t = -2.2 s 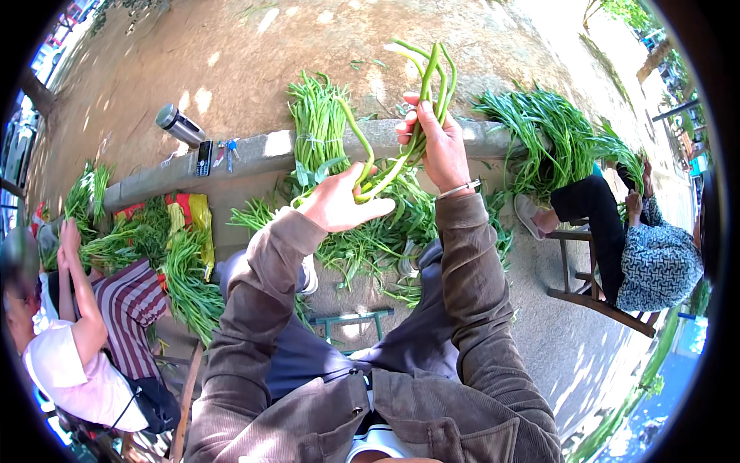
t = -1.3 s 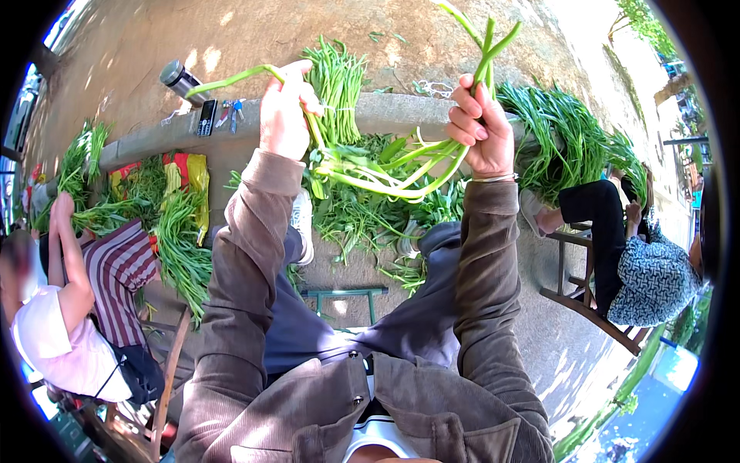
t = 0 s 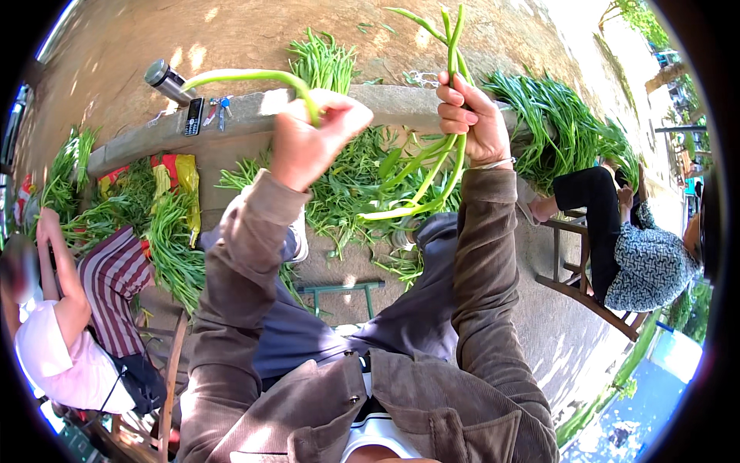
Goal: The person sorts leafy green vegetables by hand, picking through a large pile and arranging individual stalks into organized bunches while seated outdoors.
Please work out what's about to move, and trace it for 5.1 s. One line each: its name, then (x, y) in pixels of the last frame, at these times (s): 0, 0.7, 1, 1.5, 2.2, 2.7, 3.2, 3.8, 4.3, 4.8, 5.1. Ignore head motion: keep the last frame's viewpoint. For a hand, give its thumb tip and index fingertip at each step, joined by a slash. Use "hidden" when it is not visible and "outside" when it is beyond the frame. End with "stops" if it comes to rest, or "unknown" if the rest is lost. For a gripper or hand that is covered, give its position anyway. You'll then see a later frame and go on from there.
bunch of water spinach stalks: (456, 125) (416, 121) (414, 103) (436, 106) (417, 125) (395, 127) (436, 120) (433, 107) (428, 113) (399, 119) (392, 122)
single water spinach stalk: (310, 106) (382, 132) (375, 124) (351, 115) (325, 119) hidden hidden hidden hidden hidden hidden
left hand: (357, 118)/(354, 108) (403, 153)/(400, 155) (395, 145)/(388, 149) (380, 138)/(374, 141) (332, 80)/(357, 90) (375, 135)/(383, 118) (350, 114)/(357, 109) (385, 148)/(383, 132) (396, 147)/(395, 131) (403, 159)/(400, 144) (401, 157)/(399, 156)
right hand: (462, 78)/(441, 78) (415, 78)/(397, 83) (412, 79)/(397, 85) (428, 78)/(414, 82) (407, 90)/(405, 103) (371, 109)/(372, 108) (440, 80)/(429, 87) (444, 75)/(426, 75) (442, 75)/(423, 74) (404, 83)/(384, 77) (407, 84)/(380, 83)

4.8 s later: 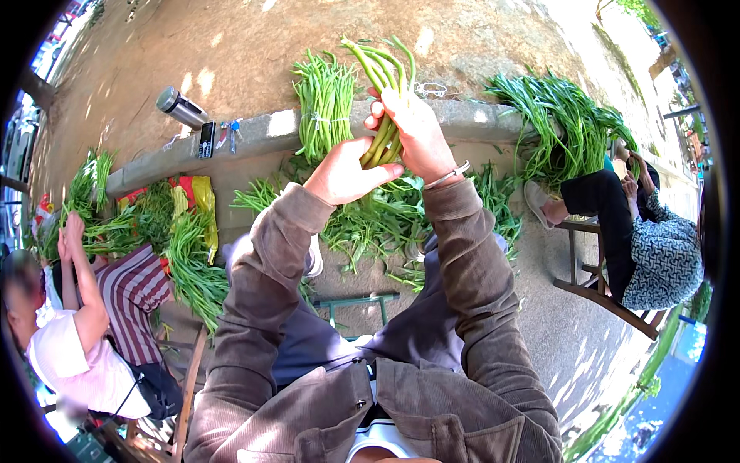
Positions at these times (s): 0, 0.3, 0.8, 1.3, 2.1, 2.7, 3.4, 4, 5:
bunch of water spinach stalks: (388, 133) (381, 137) (377, 128) (365, 147) (335, 153) (330, 151) (328, 154) (315, 148) (296, 129)
left hand: (396, 171)/(394, 157) (392, 170)/(391, 169) (379, 150)/(390, 156) (377, 154)/(392, 155) (309, 100)/(366, 123) (359, 130)/(364, 123) (352, 133)/(348, 130) (330, 119)/(335, 138) (303, 102)/(309, 115)
right hand: (388, 97)/(371, 93) (391, 98)/(367, 100) (388, 97)/(370, 106) (368, 105)/(354, 116) (384, 101)/(364, 101) (366, 147)/(364, 148) (360, 152)/(365, 157) (373, 147)/(365, 156) (399, 142)/(400, 130)

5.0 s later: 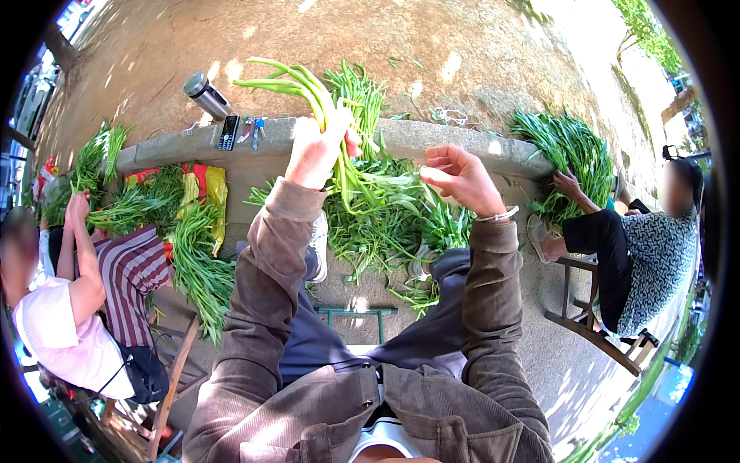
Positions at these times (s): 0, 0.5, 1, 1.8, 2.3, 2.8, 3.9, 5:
bunch of water spinach stalks: (336, 139) (357, 145) (357, 141) (344, 143) (343, 139) (382, 148) (346, 138) (338, 147)
left hand: (348, 115)/(351, 128) (373, 127)/(371, 129) (374, 130)/(361, 123) (360, 125)/(361, 131) (347, 111)/(356, 118) (402, 145)/(405, 149) (362, 134)/(361, 144) (354, 122)/(366, 135)
right hand: (429, 166)/(430, 154) (391, 158)/(396, 138) (379, 166)/(381, 150) (380, 161)/(379, 158) (429, 135)/(418, 132) (434, 125)/(405, 138) (484, 117)/(481, 123) (465, 112)/(455, 121)

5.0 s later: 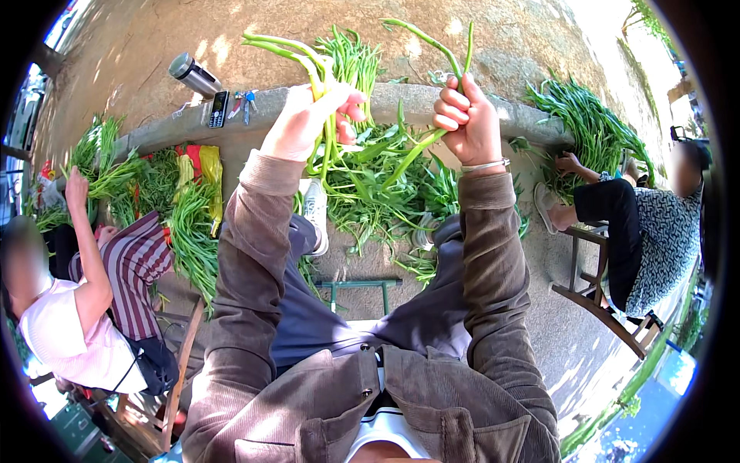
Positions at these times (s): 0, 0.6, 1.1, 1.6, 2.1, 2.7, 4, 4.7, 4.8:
bunch of water spinach stalks: (328, 116) (301, 125) (374, 119) (415, 120) (416, 118) (445, 124) (455, 119) (412, 130) (412, 132)
left hand: (343, 88)/(359, 101) (314, 75)/(335, 89) (391, 98)/(405, 116) (415, 119)/(421, 134) (405, 112)/(412, 126) (347, 76)/(366, 85) (334, 85)/(350, 90) (392, 130)/(400, 123) (396, 135)/(403, 132)
right hand: (468, 74)/(457, 84) (540, 95)/(524, 101) (441, 85)/(428, 96) (423, 92)/(413, 102) (419, 93)/(412, 96) (459, 86)/(442, 89) (465, 83)/(450, 91) (399, 109)/(394, 118) (393, 114)/(386, 111)

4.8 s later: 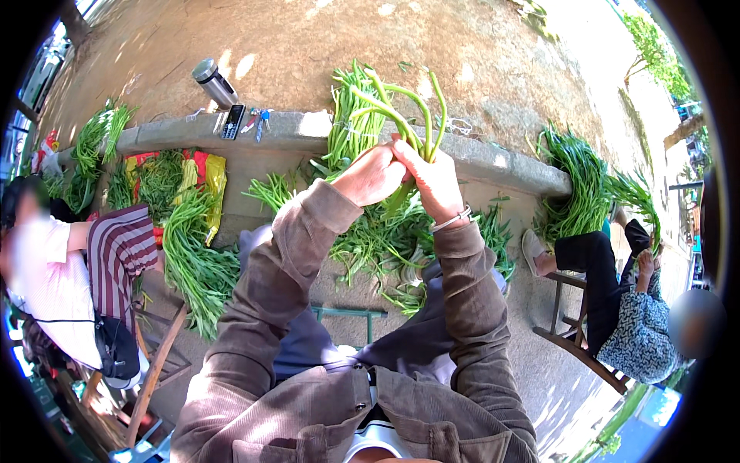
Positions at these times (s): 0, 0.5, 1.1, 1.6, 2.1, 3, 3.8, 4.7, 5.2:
bunch of water spinach stalks: (416, 164) (469, 155) (433, 152) (411, 164) (385, 176) (362, 166) (342, 134) (339, 133) (336, 132)
left hand: (401, 166)/(407, 164) (373, 134)/(377, 102) (406, 201)/(414, 169) (406, 202)/(432, 183) (409, 186)/(422, 182) (382, 143)/(385, 142) (340, 100)/(350, 103) stops
right hand: (402, 146)/(395, 143) (484, 128)/(471, 132) (455, 115)/(440, 117) (466, 106)/(456, 104) (474, 103)/(452, 97) (347, 192)/(346, 167) (414, 184)/(413, 144) (418, 148)/(415, 146) (452, 127)/(446, 128)

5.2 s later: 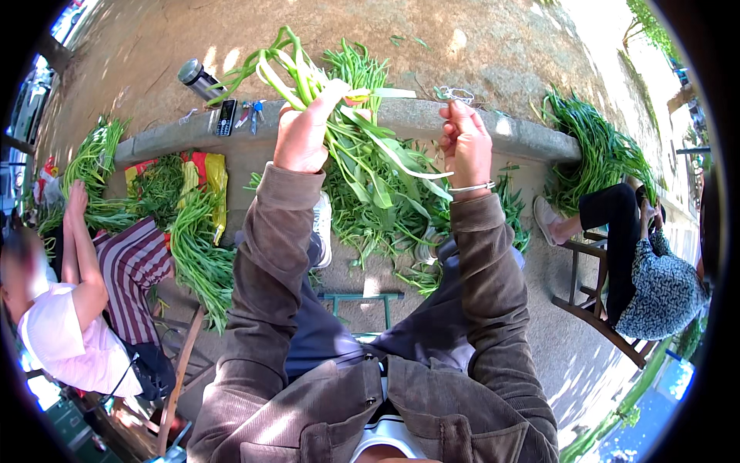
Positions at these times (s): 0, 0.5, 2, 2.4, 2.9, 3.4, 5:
bunch of water spinach stalks: (333, 122) (317, 118) (307, 116) (307, 114) (308, 112) (310, 114) (439, 152)
left hand: (338, 86)/(346, 86) (312, 82)/(324, 83) (283, 75)/(295, 73) (272, 76)/(284, 71) (272, 76)/(283, 72) (276, 75)/(292, 71) (432, 173)/(427, 136)
right hand: (458, 104)/(451, 105) (456, 137)/(451, 119) (411, 169)/(403, 156) (401, 182)/(395, 167) (393, 185)/(394, 154) (396, 173)/(397, 166) (456, 115)/(437, 117)

